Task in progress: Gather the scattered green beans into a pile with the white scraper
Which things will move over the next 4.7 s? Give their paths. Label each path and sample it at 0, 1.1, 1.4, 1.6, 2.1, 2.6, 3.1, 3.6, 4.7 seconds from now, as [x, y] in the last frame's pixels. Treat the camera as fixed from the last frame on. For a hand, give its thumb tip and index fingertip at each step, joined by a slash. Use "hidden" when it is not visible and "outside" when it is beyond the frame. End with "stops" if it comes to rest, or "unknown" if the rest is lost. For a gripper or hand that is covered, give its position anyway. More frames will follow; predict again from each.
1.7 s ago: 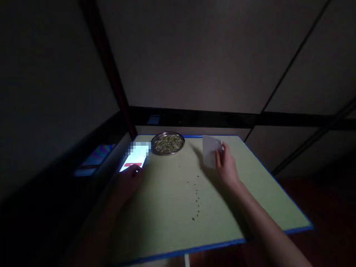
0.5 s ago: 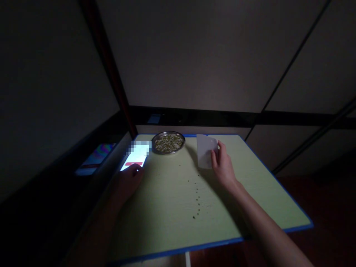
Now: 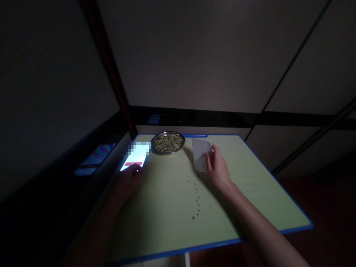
white plastic scraper: [202, 155] [203, 156] [208, 152] [205, 155] [200, 157] [209, 158] [206, 165] [217, 167] [221, 204]
right hand: [208, 156]/[209, 145] [209, 158]/[210, 147] [214, 154]/[215, 144] [212, 152]/[213, 143] [205, 152]/[206, 143] [216, 152]/[216, 144] [211, 159]/[209, 153] [223, 161]/[222, 154] [227, 192]/[224, 178]

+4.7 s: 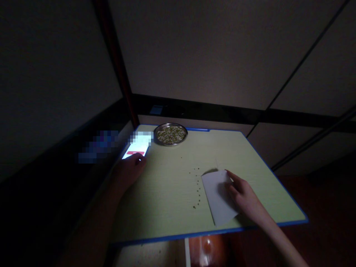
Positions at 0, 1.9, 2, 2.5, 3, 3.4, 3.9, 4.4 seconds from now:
white plastic scraper: [220, 196] [224, 145] [218, 150] [231, 170] [226, 162] [219, 159] stops
right hand: [227, 185]/[224, 171] [231, 147]/[226, 141] [228, 153]/[218, 148] [245, 174]/[236, 170] [233, 154]/[231, 147] [227, 153]/[226, 144] [223, 154]/[223, 145] [224, 154]/[223, 146]

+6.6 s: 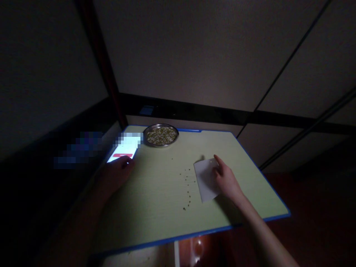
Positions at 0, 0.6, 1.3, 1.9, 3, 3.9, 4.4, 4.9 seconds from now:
white plastic scraper: [207, 179] [233, 157] [213, 186] [213, 185] [213, 193] [215, 212] [222, 192] [220, 165]
right hand: [214, 170]/[214, 155] [239, 151]/[237, 150] [228, 197]/[210, 189] [230, 195]/[213, 186] [212, 194]/[211, 194] [210, 210]/[210, 211] [224, 188]/[228, 191] [225, 166]/[222, 168]

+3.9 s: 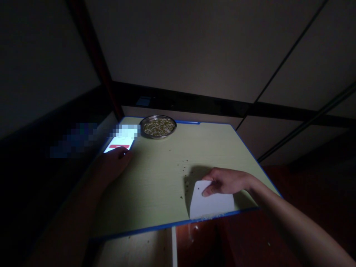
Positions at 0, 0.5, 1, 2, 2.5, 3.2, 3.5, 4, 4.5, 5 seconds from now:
white plastic scraper: [211, 200] [218, 182] [218, 156] [196, 173] [189, 181] [166, 181] [155, 169] [147, 195] [143, 211] [149, 196]
small scatter of green beans: [184, 178] [184, 178] [184, 178] [184, 185] [178, 189] [146, 205] [146, 205] [137, 216] [140, 238] outside
left hand: [131, 153]/[129, 157] [131, 153]/[129, 156] [131, 153]/[130, 157] [125, 149]/[128, 151] [126, 149]/[129, 152] [126, 149]/[128, 152] [124, 148]/[128, 152] [108, 159]/[108, 170] [90, 191]/[90, 203] [79, 202]/[82, 212]
right hand: [206, 199]/[207, 199] [221, 178]/[224, 181] [222, 157]/[220, 160] [196, 166]/[195, 167] [189, 168]/[190, 169] [164, 167]/[164, 168] [152, 164]/[155, 163] [137, 192]/[144, 188] [128, 209]/[139, 200] [142, 190]/[148, 185]

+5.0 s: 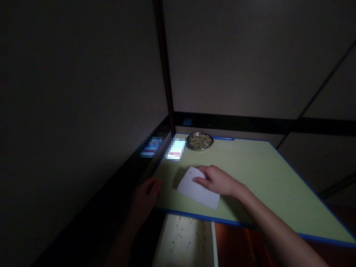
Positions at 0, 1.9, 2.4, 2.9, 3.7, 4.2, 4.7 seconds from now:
white plastic scraper: [197, 188] hidden [278, 203] [274, 202] [235, 131] [228, 135] [226, 136]
round metal dish of beans: [200, 141] [199, 140] [205, 140] [208, 142] [214, 145] [217, 144] [218, 143]
left hand: [162, 181]/[161, 189] [195, 144]/[194, 144] [198, 144]/[196, 142] unknown

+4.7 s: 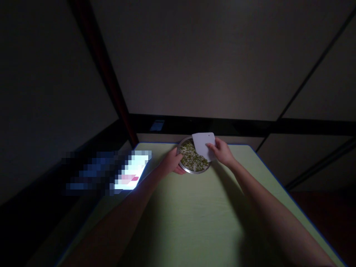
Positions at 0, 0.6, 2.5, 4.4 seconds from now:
white plastic scraper: [204, 145] [206, 146] [207, 149] [214, 156]
right hand: [208, 144]/[208, 144] [209, 144]/[209, 144] [212, 146]/[214, 146] [224, 162]/[215, 156]

